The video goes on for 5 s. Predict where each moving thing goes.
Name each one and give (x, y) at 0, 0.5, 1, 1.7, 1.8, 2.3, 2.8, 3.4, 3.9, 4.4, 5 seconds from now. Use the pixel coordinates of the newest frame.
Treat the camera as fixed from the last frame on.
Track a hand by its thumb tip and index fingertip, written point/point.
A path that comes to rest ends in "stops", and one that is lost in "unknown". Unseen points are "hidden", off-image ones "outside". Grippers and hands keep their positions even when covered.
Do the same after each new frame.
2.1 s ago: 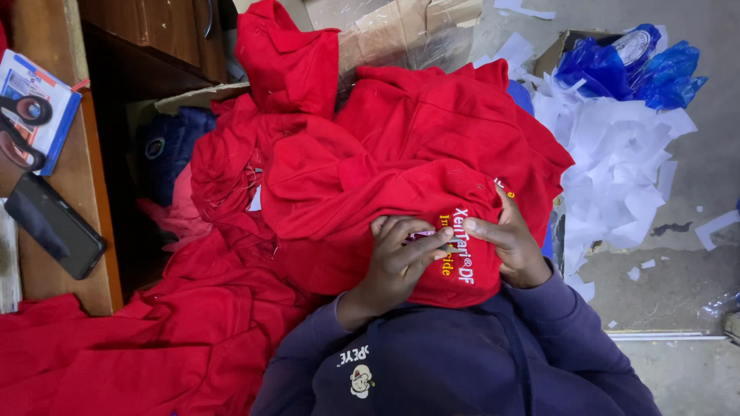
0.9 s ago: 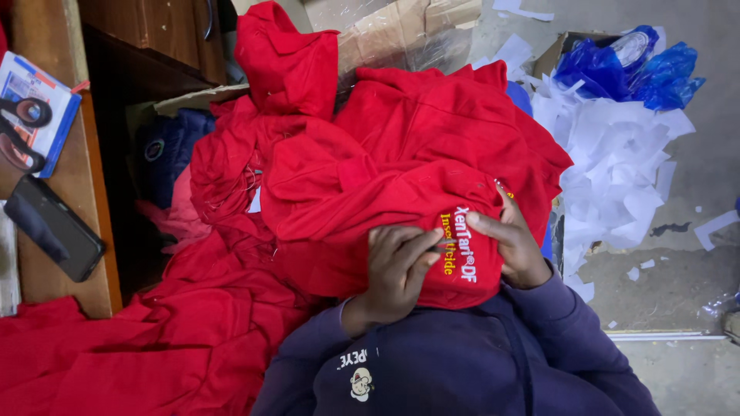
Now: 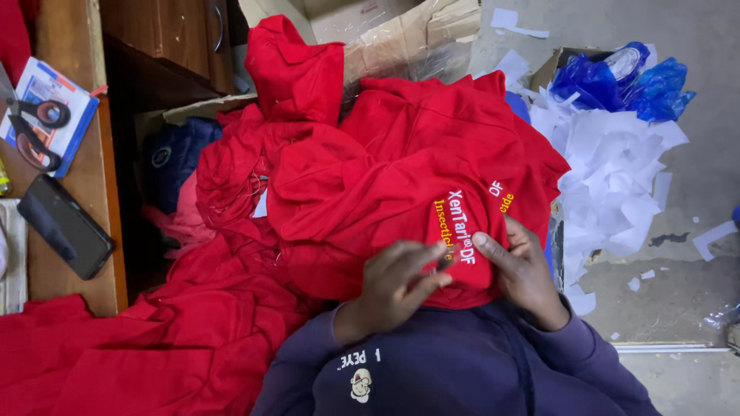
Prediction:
small thread snips: (442, 263) (445, 254) (446, 252) (442, 246) (444, 245) (444, 256) (443, 257) (442, 259) (437, 256) (441, 254) (430, 253)
left hand: (450, 278)/(448, 245) (452, 260)/(447, 242) (452, 261)/(449, 242) (446, 254)/(443, 240) (446, 255)/(444, 241) (445, 265)/(446, 247) (441, 266)/(443, 250) (440, 268)/(441, 252) (436, 264)/(439, 250) (439, 263)/(441, 250) (441, 260)/(440, 237)

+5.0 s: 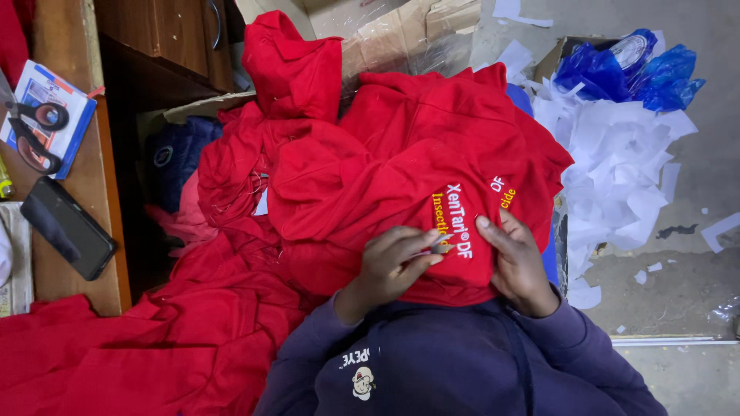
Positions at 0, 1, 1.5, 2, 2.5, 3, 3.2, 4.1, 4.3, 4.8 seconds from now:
left hand: (440, 256)/(439, 233) (434, 262)/(430, 243) (435, 261)/(431, 245) (436, 260)/(432, 243) (433, 257)/(434, 248) (430, 258)/(432, 247) (433, 260)/(428, 240) stops
right hand: (475, 213)/(468, 211) (449, 223)/(456, 216) (450, 222)/(457, 215) (450, 224)/(456, 217) (451, 223)/(459, 215) (450, 229)/(458, 221) (459, 220)/(464, 220) stops

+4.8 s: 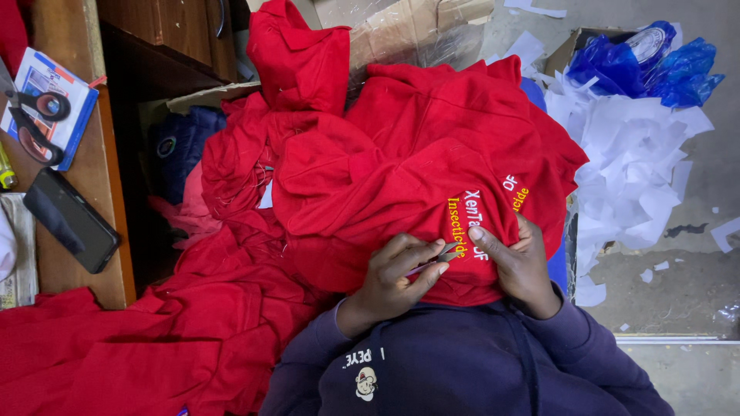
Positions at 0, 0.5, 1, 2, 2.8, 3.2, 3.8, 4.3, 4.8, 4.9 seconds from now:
right hand: (468, 224)/(476, 225) (468, 224)/(476, 226) (467, 225)/(477, 229) (472, 218)/(478, 219) (468, 227)/(473, 227) (469, 226)/(474, 221) (467, 228)/(476, 231) (462, 232)/(478, 240) (462, 234)/(476, 240) (465, 233)/(475, 233)

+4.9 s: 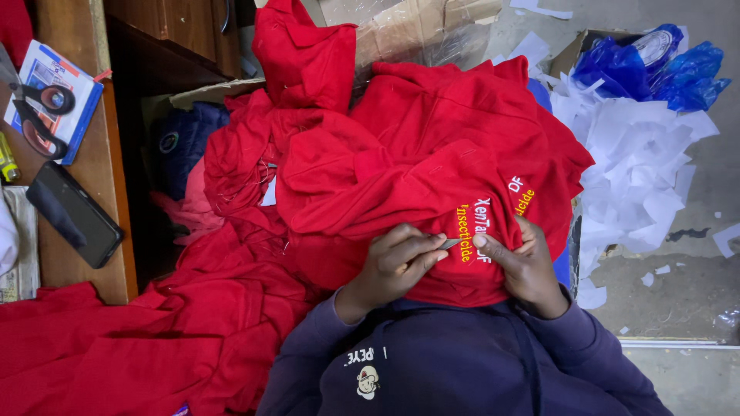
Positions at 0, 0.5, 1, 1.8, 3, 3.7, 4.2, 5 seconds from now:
small thread snips: (444, 244) (442, 245) (393, 200) (337, 148) hidden (457, 282) (470, 297) (416, 216)
red embroidered polo shirt: (400, 203) (403, 207) (404, 206) (522, 202) stops
red embroidered polo shirt: (245, 158) (245, 158) (245, 158) (245, 158) (366, 192) (393, 194) (387, 191) (392, 182)
left hand: (445, 251)/(446, 239) (444, 258)/(443, 237) (429, 191)/(453, 155) (333, 151)/(344, 132) (483, 300)/(509, 293) (474, 299)/(495, 293) (476, 303)/(499, 293) (426, 229)/(421, 185)
right hand: (471, 234)/(481, 234) (472, 233)/(479, 223) (532, 212)/(522, 189) (582, 165)/(584, 136) (452, 201)/(446, 190) (497, 206)/(509, 200) (490, 213)/(467, 205) (462, 200)/(454, 193)

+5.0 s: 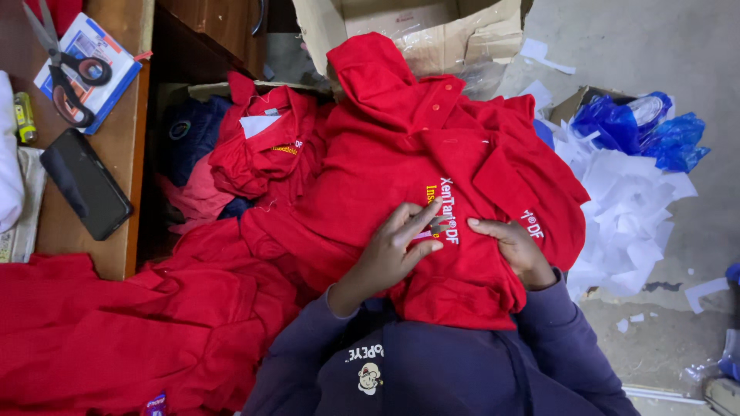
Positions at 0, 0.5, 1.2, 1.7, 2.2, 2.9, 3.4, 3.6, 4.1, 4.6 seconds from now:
left hand: (438, 243)/(440, 201) (424, 236)/(431, 219) (433, 237)/(437, 216) (430, 232)/(432, 219) (433, 232)/(437, 219) (432, 237)/(428, 218) (439, 246)/(435, 225) (442, 246)/(439, 226) (449, 247)/(443, 226) (435, 241)/(431, 226)
right hand: (471, 221)/(463, 214) (466, 233)/(464, 211) (467, 228)/(463, 213) (467, 231)/(462, 211) (467, 234)/(461, 204) (473, 236)/(465, 202) (474, 234)/(466, 201) (477, 235)/(467, 203) (480, 237)/(472, 208) (483, 237)/(473, 219)

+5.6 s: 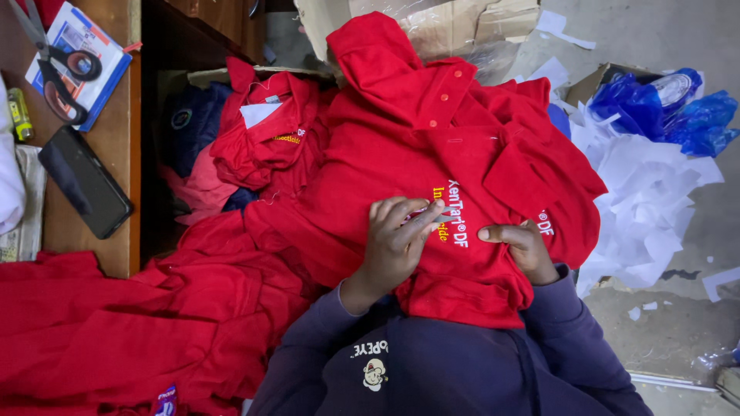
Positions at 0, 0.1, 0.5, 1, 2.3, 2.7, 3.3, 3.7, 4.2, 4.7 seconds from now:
small thread snips: (436, 214) (436, 213) (440, 213) (444, 210) (441, 212) (442, 221) (445, 215) (450, 223) (447, 219) (458, 222)
left hand: (433, 226)/(442, 205) (434, 226)/(443, 206) (433, 224)/(443, 205) (437, 217)/(446, 207) (433, 218)/(440, 202) (446, 228)/(443, 207) (447, 226)/(445, 204) (452, 233)/(451, 211) (449, 230)/(446, 209) (460, 234)/(457, 211)
right hand: (494, 239)/(488, 211) (494, 238)/(487, 211) (494, 238)/(486, 216) (491, 239)/(485, 215) (490, 240)/(485, 226) (488, 245)/(484, 243) stops

